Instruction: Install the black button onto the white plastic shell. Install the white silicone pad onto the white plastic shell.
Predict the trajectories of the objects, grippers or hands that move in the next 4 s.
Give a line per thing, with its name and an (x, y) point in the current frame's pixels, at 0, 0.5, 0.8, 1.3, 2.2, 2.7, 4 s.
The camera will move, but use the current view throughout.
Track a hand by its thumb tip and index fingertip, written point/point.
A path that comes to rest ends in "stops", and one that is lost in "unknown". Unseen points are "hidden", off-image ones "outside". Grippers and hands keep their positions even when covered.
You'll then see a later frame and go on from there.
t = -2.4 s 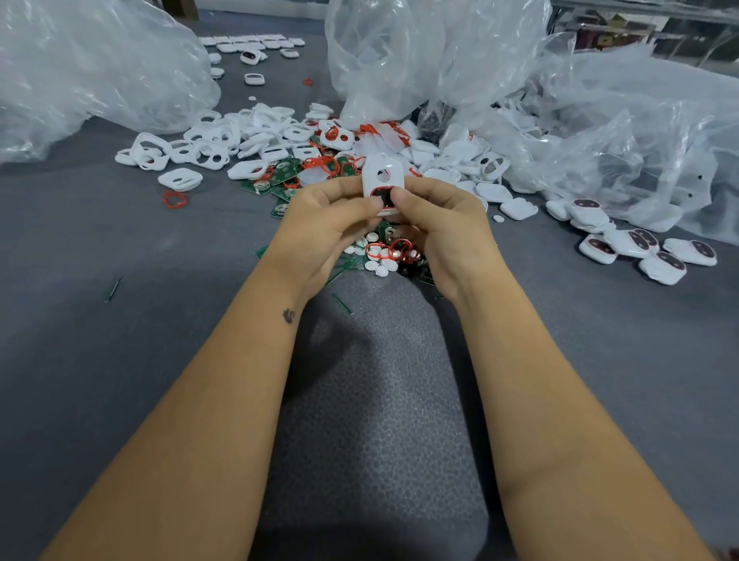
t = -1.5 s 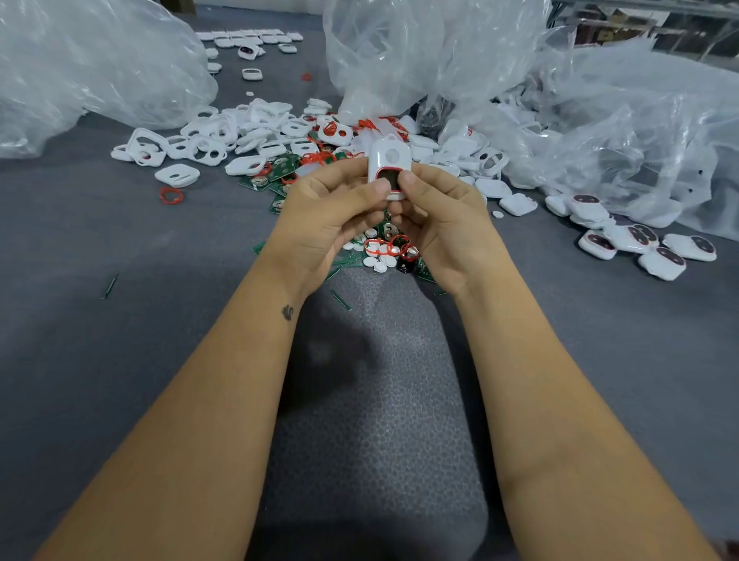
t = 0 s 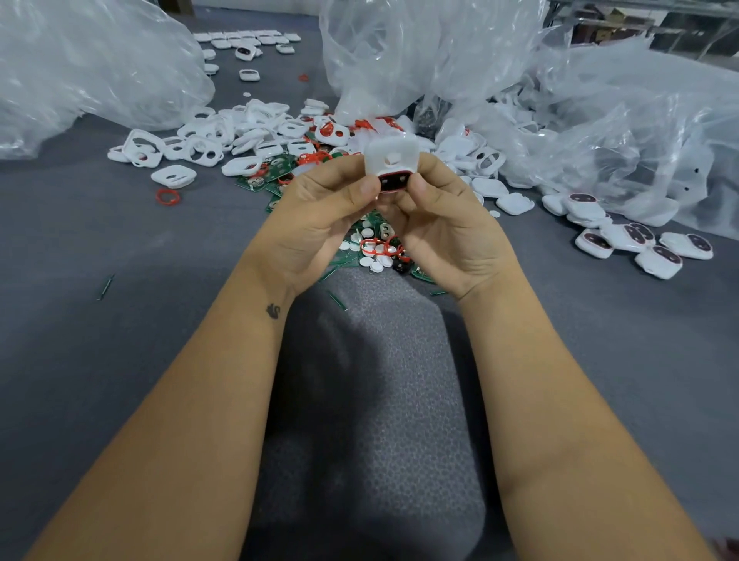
white plastic shell with black face and red trim: (391, 165) (378, 165) (332, 174) (325, 177) (360, 191) (373, 195) (377, 201)
left hand: (377, 184)/(399, 166) (363, 180)/(376, 172) (337, 189)/(351, 173) (328, 190)/(341, 174) (364, 203)/(376, 185) (375, 209)/(390, 192) (383, 215)/(402, 199)
right hand: (405, 184)/(387, 167) (385, 191)/(387, 182) (369, 213)/(361, 191) (362, 236)/(354, 239) (403, 183)/(396, 183) (402, 194)/(400, 177) (390, 194)/(390, 183)

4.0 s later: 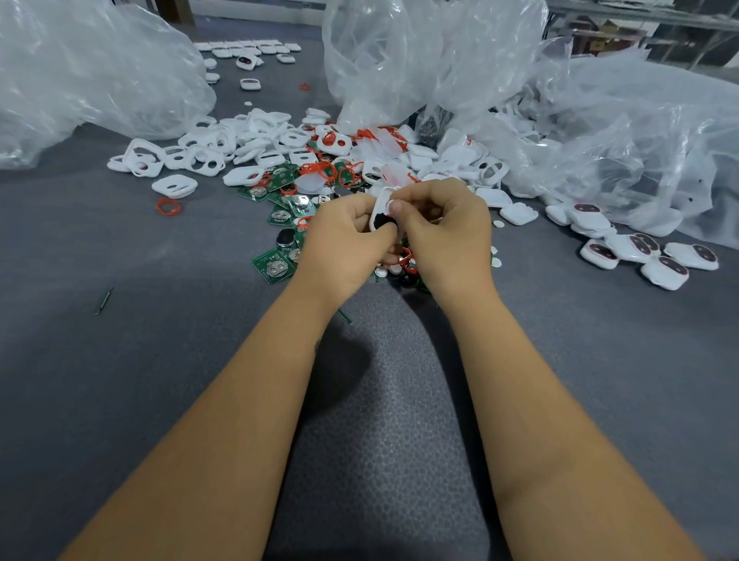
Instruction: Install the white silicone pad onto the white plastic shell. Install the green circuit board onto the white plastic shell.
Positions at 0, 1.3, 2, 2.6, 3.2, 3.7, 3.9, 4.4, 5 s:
white plastic shell with black face and red trim: (382, 213) (345, 206) (339, 196) (346, 203) (342, 195) (346, 194) (347, 196) (350, 201) (373, 223)
translucent white silicone pad: hidden hidden (384, 188) (412, 183) (384, 192) (393, 201) (391, 201) (391, 185) (376, 219)
left hand: (388, 227)/(407, 211) (349, 200)/(356, 196) (339, 191)/(348, 187) (345, 193)/(351, 190) (365, 198)/(367, 186) (370, 202)/(368, 188) (372, 202)/(371, 191) (361, 186)/(370, 188) (366, 204)/(387, 207)
right hand: (395, 206)/(395, 195) (480, 242)/(470, 231) (415, 180)/(390, 170) (424, 182)/(426, 178) (404, 203)/(392, 198) (391, 201)/(390, 198) (393, 198)/(386, 196) (405, 186)/(406, 186) (390, 212)/(384, 217)

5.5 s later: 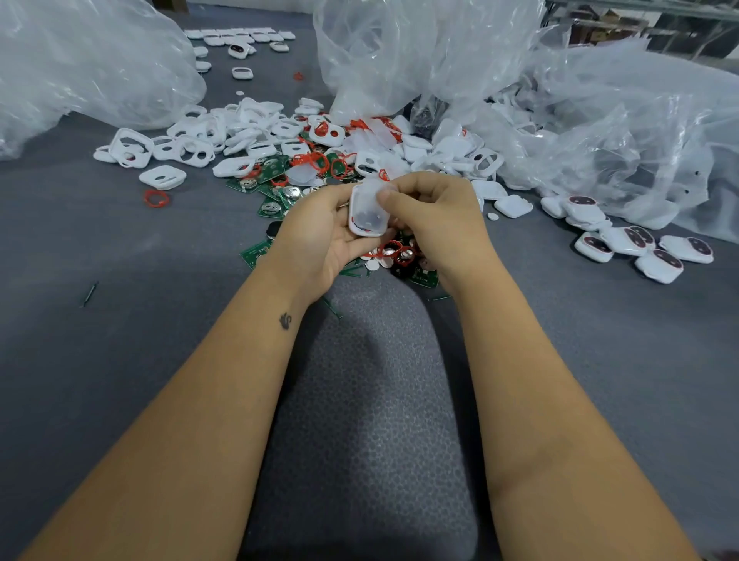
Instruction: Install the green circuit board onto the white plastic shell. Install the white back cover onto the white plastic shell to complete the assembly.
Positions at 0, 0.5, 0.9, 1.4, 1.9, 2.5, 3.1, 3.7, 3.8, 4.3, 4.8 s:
white plastic shell with black face and red trim: (368, 209) (369, 214) (359, 205) (276, 172) (307, 182) (317, 183) (331, 193) (290, 175) (285, 174) (312, 184) (325, 186)
translucent white silicone pad: (369, 206) (369, 213) (360, 207) (278, 174) (310, 183) (319, 185) (333, 195) (294, 177) (288, 176) (316, 186) (329, 188)
green circuit board: hidden hidden hidden hidden hidden (386, 226) (391, 209) (422, 205) hidden hidden hidden
left hand: (361, 195)/(387, 193) (360, 199)/(380, 198) (361, 199)/(372, 191) (282, 156)/(288, 148) (303, 161)/(309, 165) (310, 178)/(317, 171) (323, 187)/(331, 179) (284, 172)/(293, 159) (280, 174)/(288, 161) (303, 178)/(314, 170) (316, 178)/(329, 169)
right hand: (381, 197)/(378, 202) (372, 207)/(374, 188) (394, 182)/(395, 170) (398, 206)/(380, 203) (402, 233)/(381, 223) (400, 222)/(398, 197) (395, 200)/(385, 182) (426, 199)/(422, 175) (456, 198)/(462, 167) (387, 211)/(376, 204) (399, 190)/(408, 158)

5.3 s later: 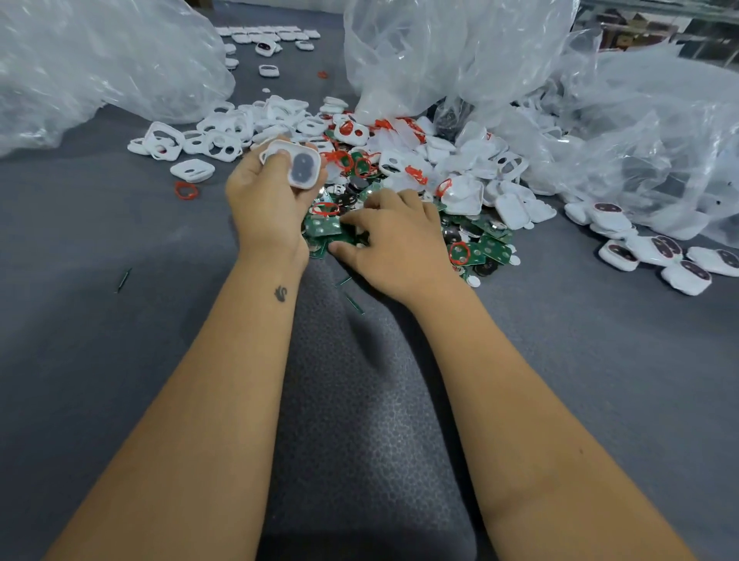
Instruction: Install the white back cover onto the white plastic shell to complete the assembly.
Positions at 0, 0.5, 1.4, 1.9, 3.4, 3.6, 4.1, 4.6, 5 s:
white plastic shell with black face and red trim: (292, 163) (328, 177) (373, 191) (386, 195) (383, 195) (381, 195) (378, 194) (382, 198) (386, 202)
translucent white silicone pad: (297, 165) (332, 179) (366, 191) hidden hidden hidden hidden hidden hidden
white plastic back cover: hidden hidden hidden hidden hidden hidden (489, 202) (433, 174) (433, 182)
left hand: (286, 163)/(294, 146) (320, 171)/(331, 161) (362, 178)/(373, 176) (377, 184)/(393, 183) (384, 194)/(395, 182) (384, 195)/(391, 181) (380, 195)/(386, 184) (385, 195)/(392, 185) (391, 199)/(398, 189)
right hand: (328, 239)/(343, 216) (387, 206)/(391, 184) (405, 188)/(406, 167) (408, 189)/(411, 165) (427, 176)/(424, 181) (505, 201)/(500, 186) (511, 209)/(498, 192) (427, 182)/(433, 159) (427, 187)/(437, 165)

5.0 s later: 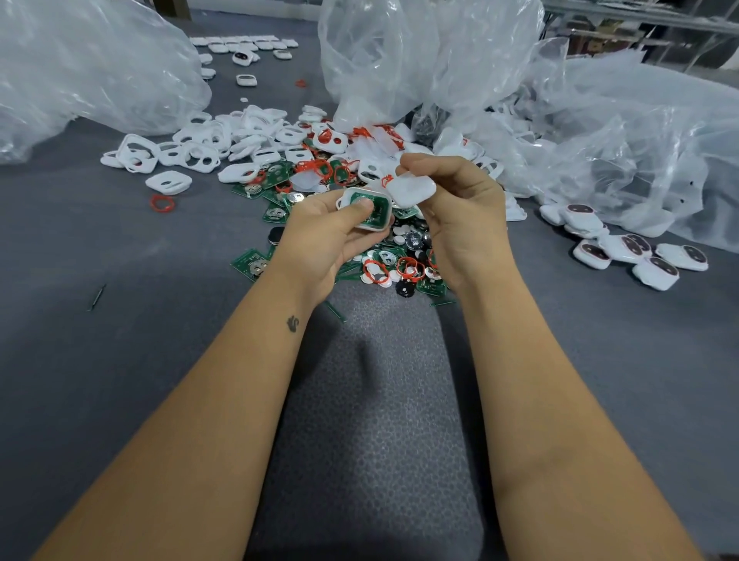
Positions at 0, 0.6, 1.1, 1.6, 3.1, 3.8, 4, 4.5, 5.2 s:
white plastic shell with black face and red trim: (365, 209) (369, 215) (352, 213) (358, 211) (367, 200) (365, 176) (371, 184) (381, 199) (384, 183)
white plastic back cover: (410, 190) (385, 193) (377, 191) (361, 207) (369, 200) (365, 175) (371, 186) (381, 201) (384, 183)
left hand: (370, 207)/(376, 196) (376, 210)/(388, 199) (351, 193)/(362, 193) (358, 208)/(366, 203) (367, 191)/(385, 176) (363, 195)/(356, 171) (366, 191)/(365, 164) (366, 190)/(366, 173) (343, 174)/(363, 168)
right hand: (405, 194)/(412, 173) (403, 205)/(389, 189) (381, 213)/(382, 181) (368, 231)/(371, 165) (385, 197)/(380, 189) (375, 192)/(373, 184) (388, 195)/(380, 185) (380, 193)/(377, 183) (391, 187)/(390, 170)

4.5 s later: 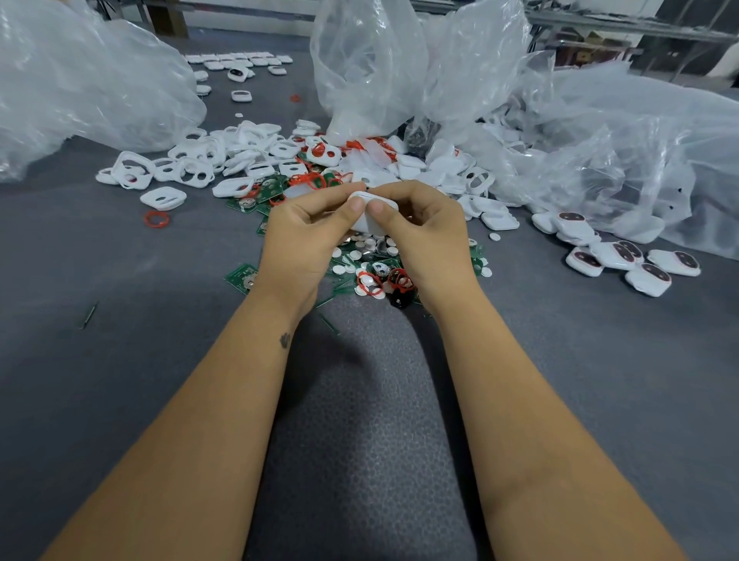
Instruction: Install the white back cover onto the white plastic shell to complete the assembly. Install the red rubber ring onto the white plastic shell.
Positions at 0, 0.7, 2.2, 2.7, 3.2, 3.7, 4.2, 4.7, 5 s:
white plastic shell with black face and red trim: (373, 212) (375, 196) (366, 201) (424, 205) (634, 279) (642, 286) stops
white plastic back cover: (373, 214) (375, 196) hidden hidden hidden hidden hidden hidden hidden
left hand: (358, 203)/(358, 186) (334, 188)/(355, 182) (363, 205)/(368, 190) (404, 202)/(412, 184) (497, 230)/(518, 214) (368, 206)/(383, 188) (293, 202)/(314, 186) (299, 205)/(324, 192) (271, 178)/(278, 157)
right hand: (372, 206)/(368, 197) (383, 200)/(381, 183) (373, 205)/(367, 195) (428, 205)/(425, 198) (616, 285)/(672, 258) (410, 208)/(435, 166) (395, 202)/(385, 181) (392, 207)/(377, 202) (409, 201)/(406, 222)

